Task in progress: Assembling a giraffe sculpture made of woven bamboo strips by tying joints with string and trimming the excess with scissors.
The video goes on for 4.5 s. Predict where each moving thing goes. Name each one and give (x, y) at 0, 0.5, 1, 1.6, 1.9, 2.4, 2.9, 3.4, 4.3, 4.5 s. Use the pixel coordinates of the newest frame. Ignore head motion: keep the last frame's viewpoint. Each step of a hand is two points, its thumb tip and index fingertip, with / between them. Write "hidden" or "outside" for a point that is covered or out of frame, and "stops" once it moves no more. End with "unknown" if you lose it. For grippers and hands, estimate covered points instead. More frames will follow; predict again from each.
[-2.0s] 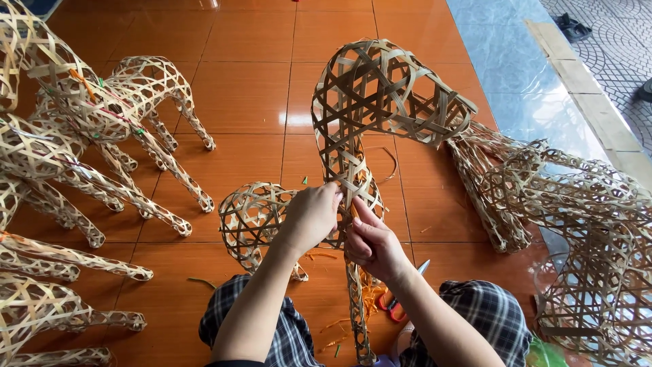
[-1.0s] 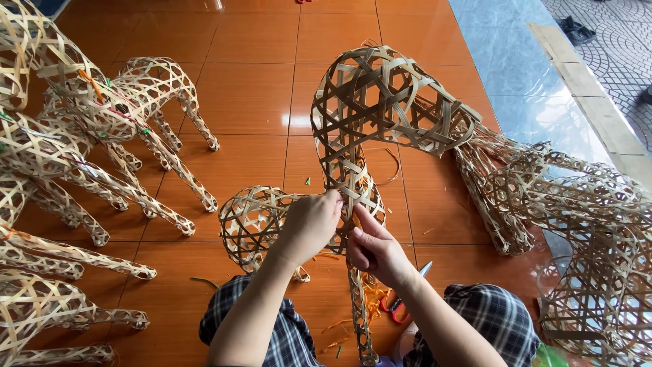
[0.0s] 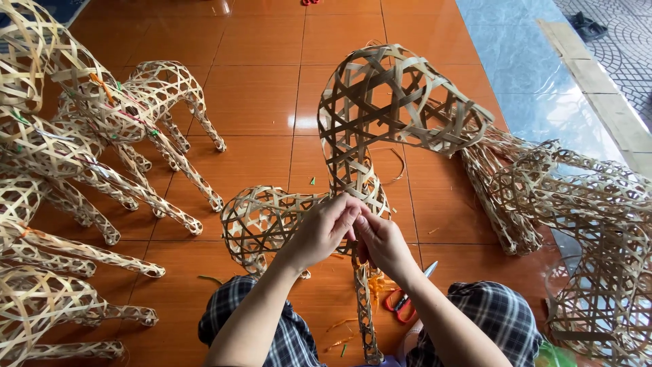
orange plastic string piece: hidden (362, 218) (356, 224) (360, 209) (355, 211) (351, 227) (351, 214) (355, 215) (347, 211) (356, 206)
left hand: (356, 208)/(359, 217) (364, 216)/(363, 213) (352, 218)/(358, 215) (359, 211)/(361, 214) (352, 211)/(355, 217) (347, 211)/(347, 220) (355, 205)/(354, 220) (356, 206)/(361, 208) (361, 207)/(361, 208) (357, 203)/(363, 203)
right hand: (359, 216)/(347, 235) (370, 226)/(361, 230) (369, 217)/(366, 218) (364, 212)/(356, 196) (364, 212)/(362, 209) (381, 204)/(386, 209) (364, 211)/(362, 212) (364, 215)/(366, 214) (368, 218)/(351, 191) (365, 211)/(358, 200)

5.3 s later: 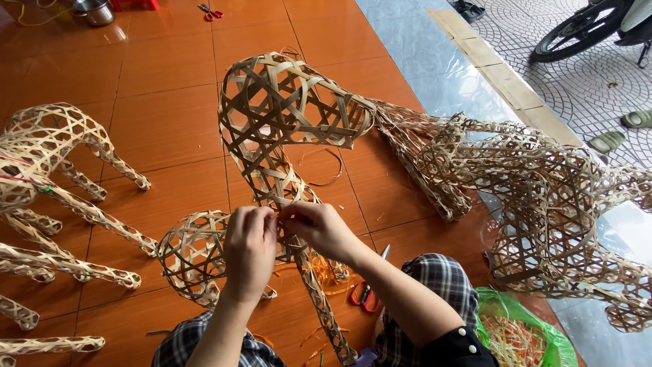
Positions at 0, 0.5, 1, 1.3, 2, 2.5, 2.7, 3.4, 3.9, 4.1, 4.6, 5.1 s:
woven bamboo giraffe sculpture: (271, 181) (274, 180) (276, 181) (280, 185) (267, 181) (264, 195) (265, 202) (277, 200) (275, 195) (256, 196) (257, 198) (270, 199)
large red-handled scissors: (371, 285) (371, 285) (371, 285) (371, 285) (371, 285) (373, 275) (374, 278) (319, 286) (259, 271) (298, 249) (321, 260) (365, 276)
orange plastic string piece: (278, 216) (285, 216) (289, 222) (290, 248) (287, 256) (282, 266) (281, 272) (270, 259) (276, 266) (275, 270) (287, 271) hidden
left hand: (271, 218)/(271, 208) (289, 225)/(286, 228) (288, 229)/(291, 239) (283, 226)/(291, 233) (259, 216)/(262, 226) (261, 243)/(262, 254) (263, 251)/(263, 260) (262, 249)/(268, 254) (264, 249)/(270, 248) (263, 251)/(264, 247) (281, 262)/(276, 256) (269, 257)/(268, 250)
right hand: (286, 222)/(282, 221) (292, 209)/(285, 207) (292, 218)/(294, 223) (293, 282)/(301, 278) (326, 298)/(331, 302) (360, 299)/(361, 290) (362, 297)/(370, 290) (344, 285)/(345, 288) (312, 284)/(306, 279) (305, 270)/(289, 271) (314, 292)/(305, 260) (359, 286)/(366, 286)

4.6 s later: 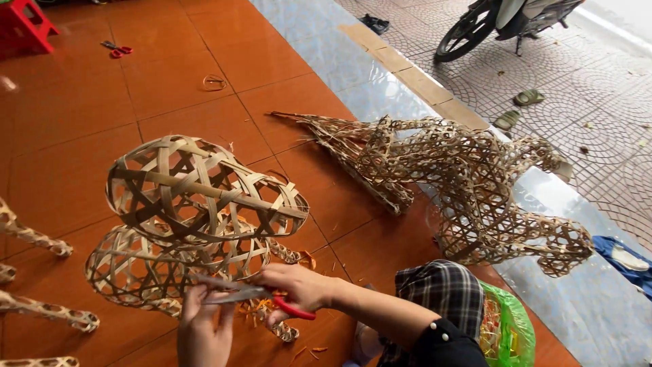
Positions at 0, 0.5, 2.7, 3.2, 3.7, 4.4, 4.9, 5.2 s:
woven bamboo giraffe sculpture: (199, 236) (213, 235) (213, 235) (213, 235) (240, 185) (243, 210) (255, 221) (239, 222)
large red-handled scissors: (260, 294) (328, 289) hidden (332, 299) stops
left hand: (234, 300)/(228, 295) (218, 299)/(216, 292) outside outside (223, 278)/(226, 280) (238, 264)/(205, 246) (243, 258)/(211, 234) (243, 274)/(202, 246)
right hand: (273, 323)/(259, 291) (326, 299)/(333, 297) unknown

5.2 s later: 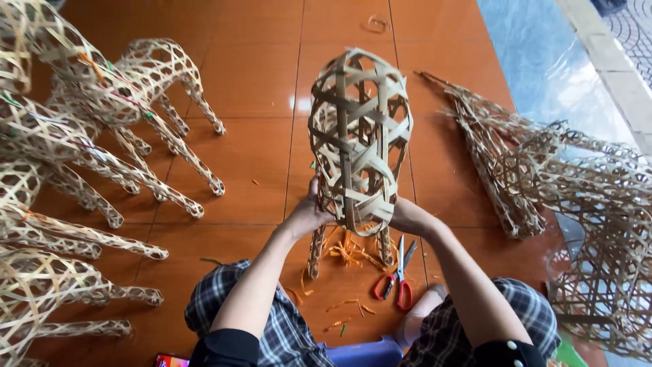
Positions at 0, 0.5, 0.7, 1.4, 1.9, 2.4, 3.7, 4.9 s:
woven bamboo giraffe sculpture: (357, 168) (346, 165) (339, 174) (364, 178) (343, 176) (288, 145) (294, 146) (294, 146)
bunch of orange plastic strings: (351, 251) (351, 251) (351, 251) (351, 251) (351, 251) (351, 251) (390, 264) (352, 262)
left hand: (343, 214)/(320, 174) (345, 209)/(313, 174) (343, 206)/(315, 178) (326, 231)/(317, 213) (303, 223)/(302, 218) (278, 204)/(270, 190) (354, 234)/(360, 237) (325, 250)/(323, 256)
right hand: (362, 215)/(367, 198) (327, 154)/(323, 83) (338, 163)/(315, 100) (398, 231)/(390, 225) (372, 231)/(369, 240) (310, 290)/(308, 280) (383, 237)/(380, 243) (451, 200)/(448, 191)

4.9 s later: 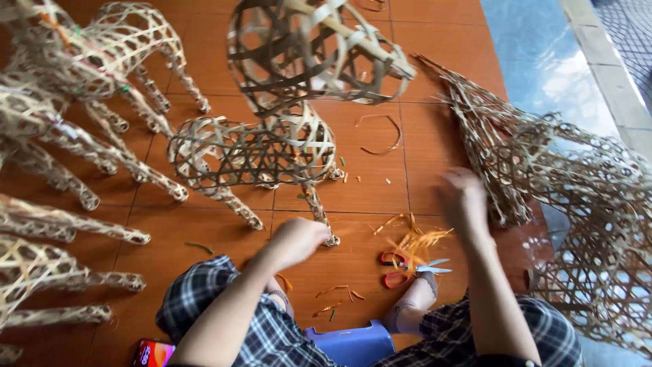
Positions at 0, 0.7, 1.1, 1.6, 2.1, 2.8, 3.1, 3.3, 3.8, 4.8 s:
woven bamboo giraffe sculpture: (290, 127) (290, 127) (290, 127) (292, 127) (293, 125) (292, 127) (316, 126) (323, 143) (328, 142) (337, 137)
orange plastic string piece: hidden (316, 215) (319, 181) (308, 169) (305, 170) (302, 167) (313, 166) (323, 175) (332, 177) (335, 182)
left hand: (321, 238)/(318, 244) (301, 208)/(306, 214) (288, 172)/(291, 166) (291, 170)/(297, 163) (292, 171)/(297, 160) (292, 172)/(295, 170) (302, 167)/(305, 166) (311, 176)/(313, 174) (320, 177)/(319, 187) (335, 187)/(339, 184)
right hand: (449, 189)/(446, 179) (325, 220)/(323, 216) (334, 195)/(333, 196) (317, 175)/(322, 166) (312, 173)/(309, 163) (309, 164)/(306, 173) (324, 165)/(316, 178) (330, 179)/(327, 182) (343, 187)/(344, 193) (346, 183)/(344, 184)

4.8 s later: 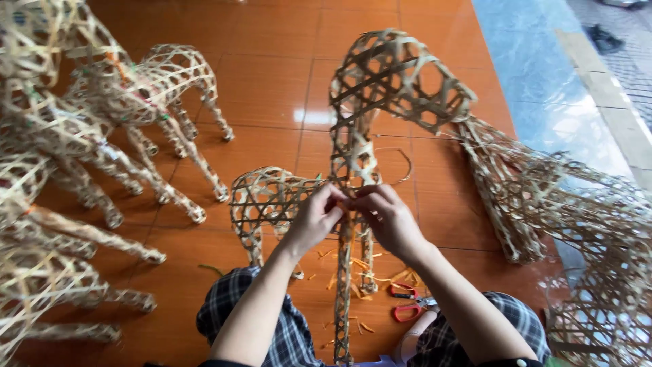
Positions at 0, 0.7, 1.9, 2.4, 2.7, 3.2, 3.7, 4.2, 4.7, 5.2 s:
orange plastic string piece: (348, 204) (353, 220) (354, 229) (355, 231) (353, 235) (341, 230) (341, 215) (341, 206) (344, 205) (351, 207)
left hand: (348, 209)/(351, 206) (349, 202)/(352, 202) (348, 212)/(349, 206) (347, 212)/(347, 206) (342, 210)/(347, 204) (335, 216)/(329, 223) (340, 208)/(336, 222) (342, 211)/(338, 209) (341, 210)/(342, 219) (346, 216)/(350, 207)
right hand: (359, 206)/(356, 207) (355, 207)/(349, 191) (359, 210)/(359, 209) (358, 208)/(360, 206) (356, 208)/(366, 210) (370, 204)/(374, 209) (355, 206)/(351, 210) (345, 218)/(349, 218) (347, 215)/(353, 219) (352, 216)/(356, 218)

